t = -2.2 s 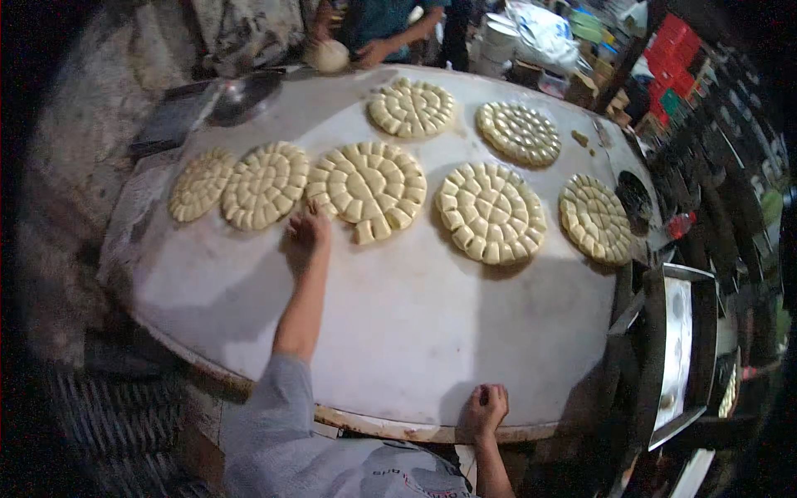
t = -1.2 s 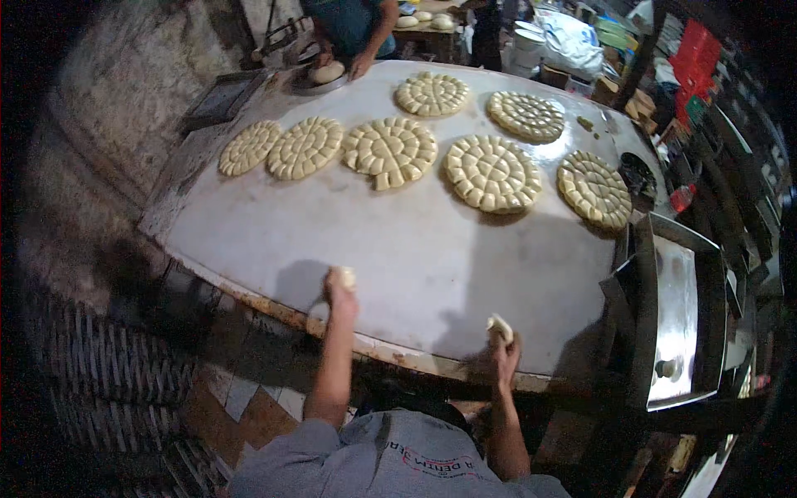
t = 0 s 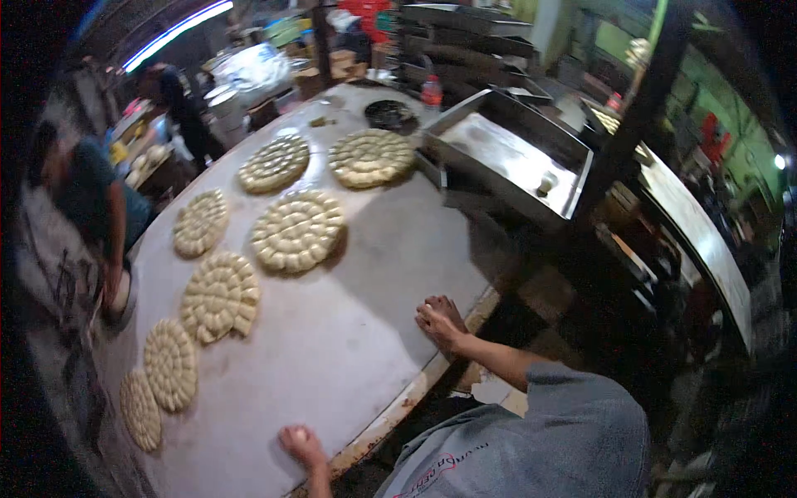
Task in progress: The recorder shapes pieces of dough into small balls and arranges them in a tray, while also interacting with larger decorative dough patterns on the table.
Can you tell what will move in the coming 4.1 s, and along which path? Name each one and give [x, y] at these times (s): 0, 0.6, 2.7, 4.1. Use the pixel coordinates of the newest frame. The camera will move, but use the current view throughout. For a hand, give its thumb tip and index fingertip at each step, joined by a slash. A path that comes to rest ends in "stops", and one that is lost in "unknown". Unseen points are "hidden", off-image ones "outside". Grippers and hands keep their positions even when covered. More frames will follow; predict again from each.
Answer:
small dough ball: [299, 435] [347, 388] hidden hidden
small dough ball: [425, 311] [548, 205] stops
small dough ball: hidden hidden [240, 415] [292, 412]
left hand: [296, 424]/[295, 426] [346, 378]/[340, 371] [219, 412]/[218, 409] [291, 410]/[283, 411]
right hand: [421, 313]/[423, 308] [435, 339]/[426, 331] [372, 310]/[372, 307] [427, 299]/[430, 288]

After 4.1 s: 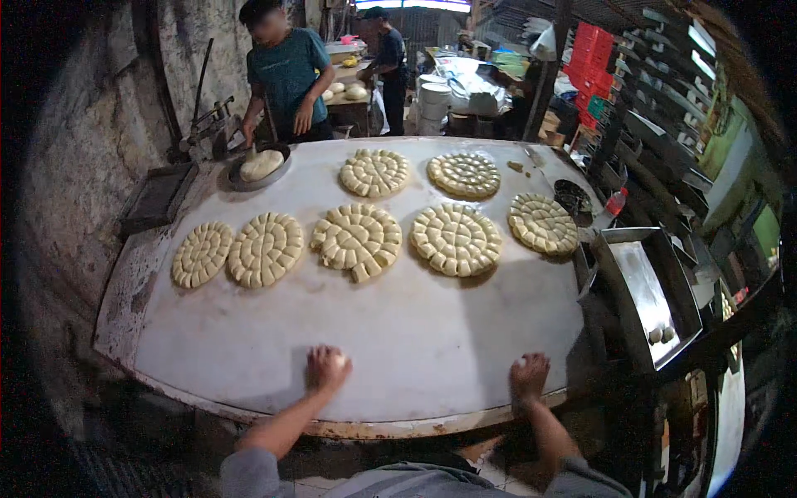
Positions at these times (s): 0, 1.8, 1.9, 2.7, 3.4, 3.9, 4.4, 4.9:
small dough ball: [339, 361] [646, 320] stops
small dough ball: [521, 364] [657, 319] stops
small dough ball: hidden hidden hidden [374, 304] [427, 379] [371, 330] [338, 327] [322, 342]
small dough ball: hidden hidden hidden [389, 294] [482, 391] [512, 331] hidden hidden
left hand: [344, 359]/[338, 355] [463, 369]/[456, 371] [449, 368]/[443, 372] [396, 297]/[389, 300] [426, 374]/[422, 368] [381, 323]/[376, 325] [346, 327]/[344, 327] [334, 339]/[328, 339]
right hand: [518, 364]/[526, 358] [553, 369]/[549, 362] [543, 367]/[539, 361] [411, 295]/[417, 294] [493, 383]/[492, 381] [508, 328]/[517, 326] [531, 335]/[537, 337] [536, 352]/[542, 351]

